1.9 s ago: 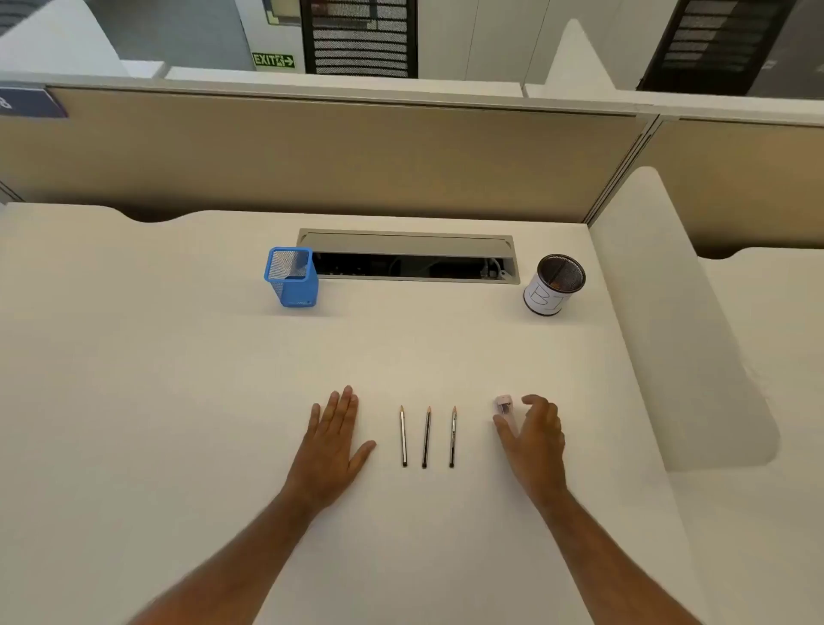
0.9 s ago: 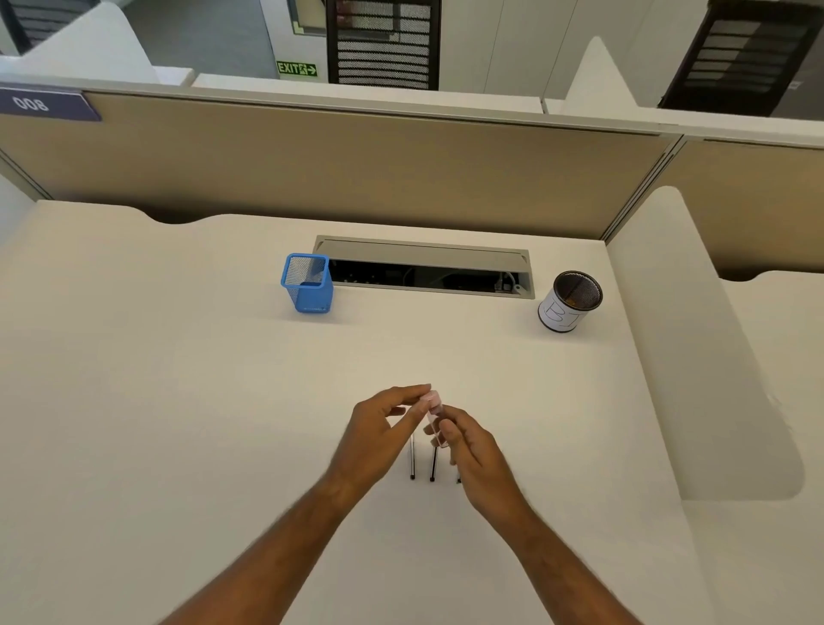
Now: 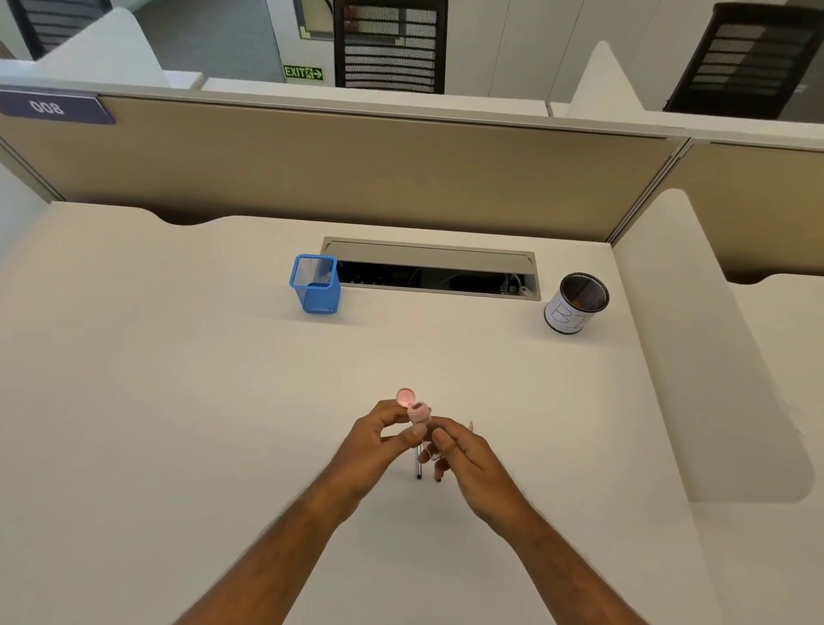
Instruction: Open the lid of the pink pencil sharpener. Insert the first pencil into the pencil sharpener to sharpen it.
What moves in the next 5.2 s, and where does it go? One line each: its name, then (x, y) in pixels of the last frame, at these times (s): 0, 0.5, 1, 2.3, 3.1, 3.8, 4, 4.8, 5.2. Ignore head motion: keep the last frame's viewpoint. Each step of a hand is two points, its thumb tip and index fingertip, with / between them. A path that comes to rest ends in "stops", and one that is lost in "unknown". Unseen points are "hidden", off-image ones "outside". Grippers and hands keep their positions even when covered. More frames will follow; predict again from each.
pink pencil sharpener with clear tube: (418, 420) (400, 415) (387, 417) (398, 417) (391, 413) stops
black and silver pencil: (471, 428) (470, 447) (476, 435) (457, 423) (455, 424) (464, 420) (464, 419) (459, 423) (462, 415)
left hand: (424, 420)/(428, 408) (412, 428)/(405, 411) (389, 423)/(394, 400) (397, 426)/(390, 405) (390, 420)/(384, 401) stops
right hand: (440, 430)/(418, 423) (465, 447)/(488, 467) (477, 453)/(482, 459) (470, 412)/(454, 431) (468, 411)/(453, 433) (472, 408)/(466, 433) (473, 411)/(460, 423) (470, 412)/(460, 437) (468, 424)/(465, 418)

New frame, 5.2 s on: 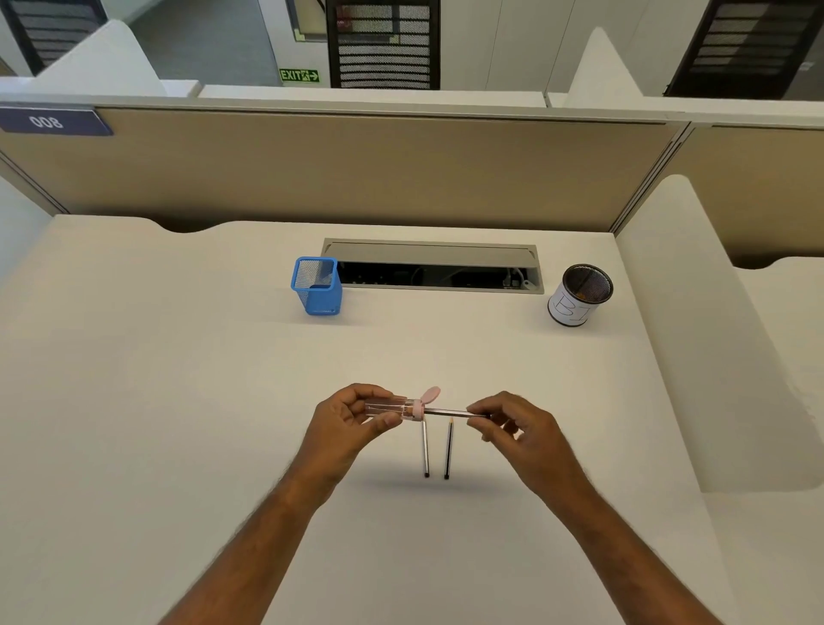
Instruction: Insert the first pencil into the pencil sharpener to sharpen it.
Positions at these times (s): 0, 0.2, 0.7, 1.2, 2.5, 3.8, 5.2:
black and silver pencil: (456, 414) (456, 416) (456, 415) (454, 417) (457, 414) (452, 423) (467, 438)
left hand: (396, 417)/(388, 398) (396, 417)/(388, 398) (398, 420)/(389, 402) (395, 421)/(387, 401) (397, 419)/(389, 399) (396, 423)/(388, 404) (381, 426)/(376, 405)
right hand: (473, 421)/(469, 415) (474, 420)/(468, 423) (465, 429)/(462, 410) (470, 410)/(469, 438) (468, 422)/(464, 412) (470, 414)/(463, 438) (478, 426)/(475, 458)

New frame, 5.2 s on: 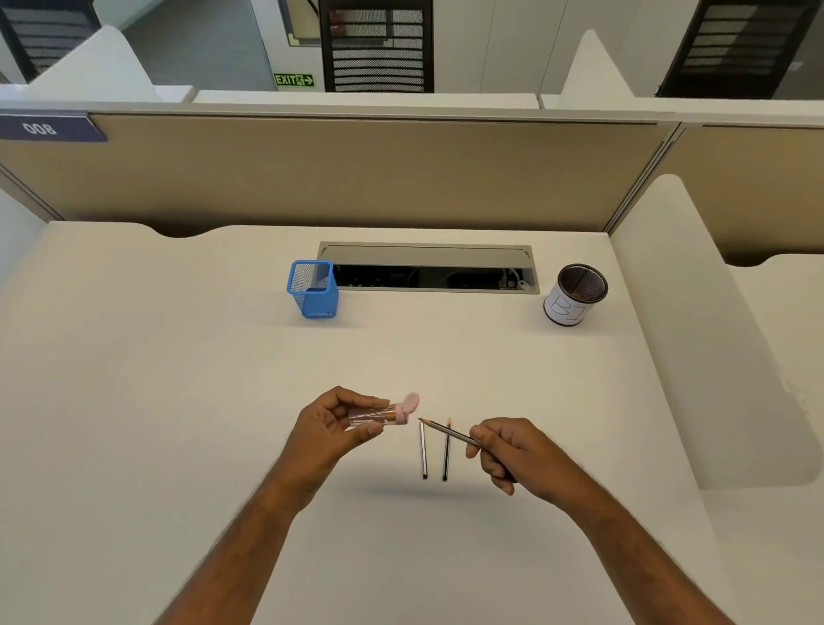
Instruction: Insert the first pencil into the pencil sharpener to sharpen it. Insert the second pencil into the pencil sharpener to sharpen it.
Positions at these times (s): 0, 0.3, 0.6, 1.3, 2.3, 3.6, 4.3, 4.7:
pink pencil sharpener with clear tube: (381, 415) (372, 412) (376, 417) (376, 424) (377, 431) (386, 436) (387, 431) (392, 428)
black and silver pencil: (463, 438) (467, 438) (489, 426) (492, 437) (500, 422) stops
black and silver pencil: (447, 451) (447, 451) (447, 451) (447, 451) (456, 434) (446, 442) (445, 437) (451, 434)
left hand: (378, 428)/(373, 407) (371, 425)/(363, 407) (375, 433)/(360, 419) (377, 440)/(363, 428) (375, 447)/(366, 429) (384, 447)/(377, 426) (389, 439)/(381, 419) (390, 438)/(383, 418)
right hand: (475, 427)/(473, 459) (483, 432)/(476, 456) (491, 441)/(496, 454) (488, 447)/(505, 457) (461, 461)/(471, 465) (462, 430)/(464, 458) (463, 433)/(459, 449) (459, 440)/(449, 421)

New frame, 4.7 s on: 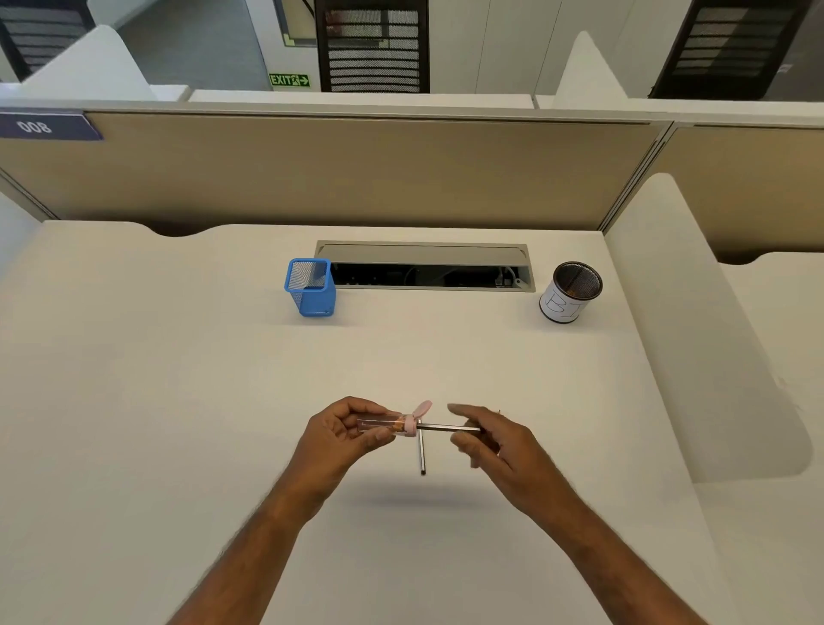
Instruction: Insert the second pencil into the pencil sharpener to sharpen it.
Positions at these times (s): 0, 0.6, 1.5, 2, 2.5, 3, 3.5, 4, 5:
black and silver pencil: (449, 428) (443, 433) (442, 431) (445, 430) (442, 425) (436, 438) (433, 429) (441, 430) (442, 430)
right hand: (457, 434)/(447, 416) (457, 420)/(453, 449) (459, 419)/(452, 442) (454, 429)/(452, 437) (448, 439)/(446, 425) (448, 430)/(448, 455) (445, 435)/(446, 434) (441, 427)/(436, 427) (440, 439)/(441, 426)

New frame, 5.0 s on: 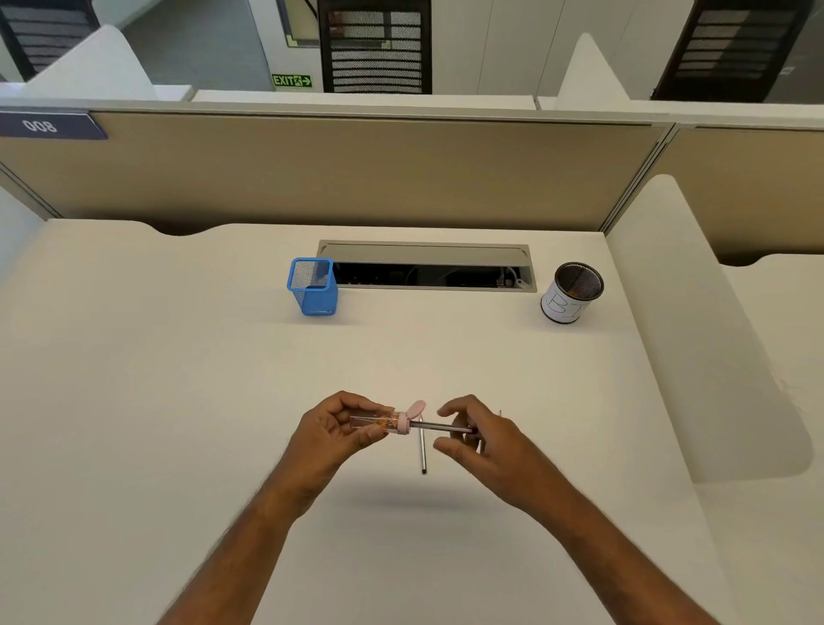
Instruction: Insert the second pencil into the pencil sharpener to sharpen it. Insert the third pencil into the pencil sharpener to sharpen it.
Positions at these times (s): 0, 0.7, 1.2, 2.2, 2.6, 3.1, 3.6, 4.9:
pink pencil sharpener with clear tube: (384, 421) (385, 430) (363, 416) (368, 429) (366, 429) (363, 428) (375, 420) (386, 427)
black and silver pencil: (444, 427) (444, 442) (460, 425) (466, 412) (456, 455) stops
black and silver pencil: (422, 447) (422, 447) (422, 447) (422, 447) (420, 438) (430, 442) (453, 428) (441, 436)
left hand: (383, 428)/(375, 410) (381, 438)/(378, 419) (360, 427)/(354, 410) (366, 443)/(358, 430) (364, 444)/(356, 431) (362, 440)/(355, 425) (373, 431)/(366, 412) (384, 435)/(380, 416)
right hand: (441, 437)/(442, 425) (449, 423)/(440, 455) (471, 431)/(467, 445) (453, 450)/(470, 440) (416, 475)/(438, 465) (438, 450)/(443, 453) (467, 430)/(464, 423) (454, 417)/(448, 444)

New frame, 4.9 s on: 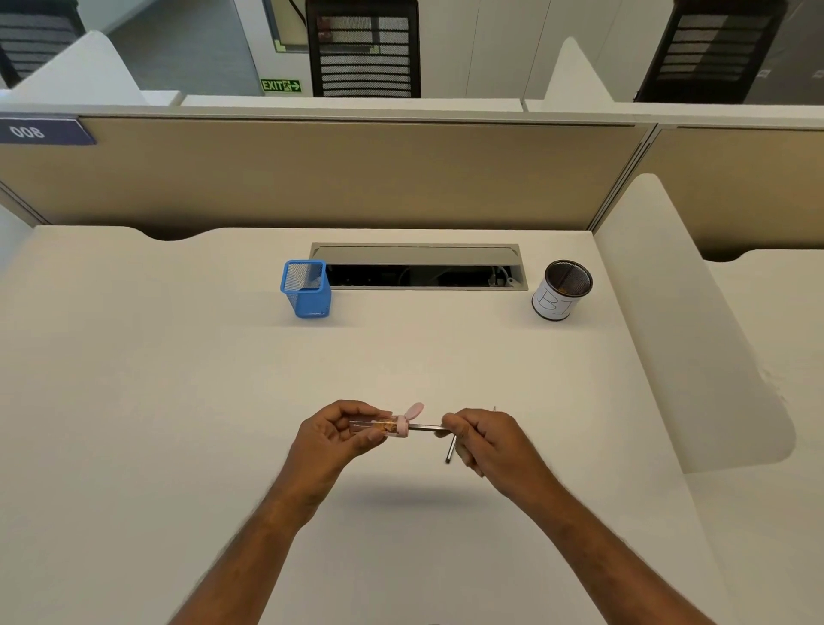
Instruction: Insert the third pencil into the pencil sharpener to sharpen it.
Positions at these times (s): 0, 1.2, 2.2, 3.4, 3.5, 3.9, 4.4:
right hand: (449, 413)/(443, 440) (451, 427)/(441, 433) (448, 418)/(443, 446) (453, 423)/(451, 438) (454, 416)/(453, 447) (446, 433)/(444, 424) (449, 423)/(441, 434)

